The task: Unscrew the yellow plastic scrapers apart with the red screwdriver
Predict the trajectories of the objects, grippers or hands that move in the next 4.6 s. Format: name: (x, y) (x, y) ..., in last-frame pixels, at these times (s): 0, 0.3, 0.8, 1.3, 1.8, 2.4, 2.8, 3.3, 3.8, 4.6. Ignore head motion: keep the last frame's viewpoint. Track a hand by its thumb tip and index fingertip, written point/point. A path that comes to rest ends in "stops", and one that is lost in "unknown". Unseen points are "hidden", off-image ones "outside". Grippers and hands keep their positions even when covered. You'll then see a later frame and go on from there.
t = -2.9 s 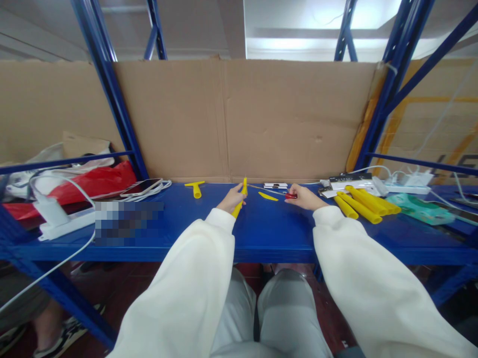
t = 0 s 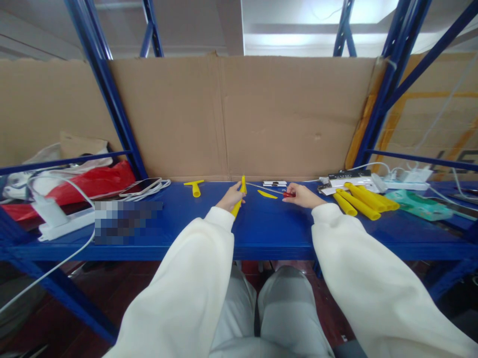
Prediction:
red-handled screwdriver: (280, 193) (280, 192) (280, 192) (281, 192) (281, 191) (281, 191) (281, 193) (281, 193) (283, 198) (289, 199)
right hand: (281, 198)/(287, 195) (281, 197)/(288, 199) (281, 196)/(288, 198) (284, 196)/(288, 195) (285, 196)/(288, 193) (284, 196)/(287, 192) (284, 197)/(288, 196) (283, 198)/(288, 197) (287, 201)/(290, 200) (293, 203)/(294, 202)

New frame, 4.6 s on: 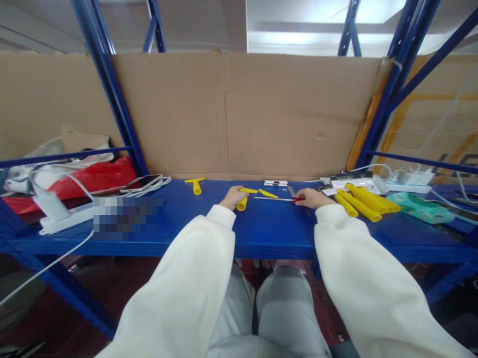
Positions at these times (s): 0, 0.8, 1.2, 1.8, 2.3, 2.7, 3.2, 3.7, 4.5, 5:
yellow plastic scraper: (244, 198) (246, 200) (246, 200) (246, 200) (246, 200) (246, 200) (246, 200) (246, 200) (244, 200) (238, 188)
black and white packaging card: (276, 182) (276, 182) (276, 182) (276, 182) (274, 183) (274, 183) (278, 160) (284, 167) (279, 168) (276, 168)
left hand: (249, 195)/(243, 187) (240, 184)/(242, 185) (233, 180)/(237, 184) (240, 181)/(237, 186) stops
right hand: (294, 202)/(294, 202) (291, 198)/(290, 193) (294, 191)/(291, 188) (278, 183)/(283, 179) (276, 183)/(282, 181) (277, 182)/(282, 181) (286, 162)/(290, 163) (285, 172)/(292, 171) (282, 178)/(287, 174) (280, 177)/(285, 173)

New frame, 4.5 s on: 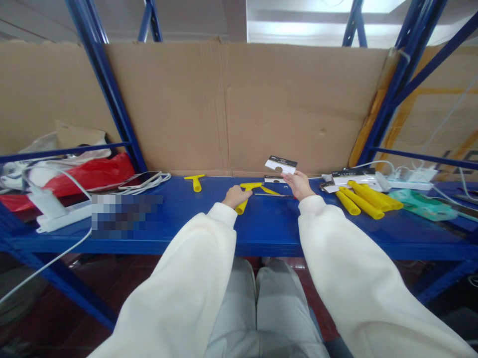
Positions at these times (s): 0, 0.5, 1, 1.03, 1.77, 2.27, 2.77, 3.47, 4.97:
yellow plastic scraper: (244, 197) (238, 185) (236, 186) (237, 185) (233, 180) (241, 182) (253, 186) (265, 196) (264, 197)
black and white packaging card: (281, 165) (277, 165) (272, 166) (272, 166) (257, 179) (256, 179) (254, 181) (254, 177) (250, 183)
left hand: (250, 193)/(245, 197) (241, 181)/(241, 181) (235, 177)/(237, 177) (235, 177)/(237, 177) (233, 172)/(231, 175) (235, 176)/(236, 175) (245, 170)/(245, 173) (241, 172)/(250, 174) (242, 183)/(239, 178)
right hand: (283, 175)/(288, 170) (281, 174)/(286, 170) (278, 173)/(283, 170) (277, 173)/(283, 170) (265, 179)/(269, 179) (265, 179)/(269, 179) (262, 182)/(269, 182) (265, 180)/(271, 180) (258, 191)/(260, 183)

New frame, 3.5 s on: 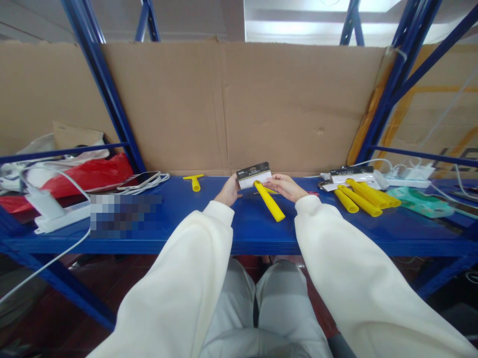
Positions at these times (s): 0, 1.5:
left hand: (240, 171)/(249, 174) (241, 182)/(238, 177)
right hand: (264, 180)/(269, 179) (257, 191)/(259, 182)

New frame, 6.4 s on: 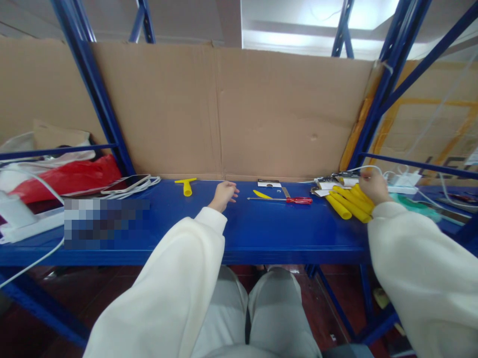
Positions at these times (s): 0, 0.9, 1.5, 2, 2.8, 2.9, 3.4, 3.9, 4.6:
yellow plastic scraper: (187, 186) (187, 186) (199, 186) (225, 192) (235, 194) (235, 194) (239, 197) (232, 199) (235, 203)
left hand: (234, 189)/(237, 185) (203, 195)/(196, 188) (206, 195)/(201, 188) (221, 197)/(219, 197) (227, 198)/(225, 195) (226, 198)/(226, 195) (222, 200)/(225, 195) (245, 200)/(247, 193) (245, 202)/(251, 195)
right hand: (359, 178)/(355, 176) (288, 191)/(283, 190) (288, 192)/(285, 190) (289, 193)/(286, 190) (288, 196)/(283, 194) (292, 196)/(286, 194) (301, 196)/(292, 192) (283, 194)/(287, 191) (280, 191)/(289, 191)

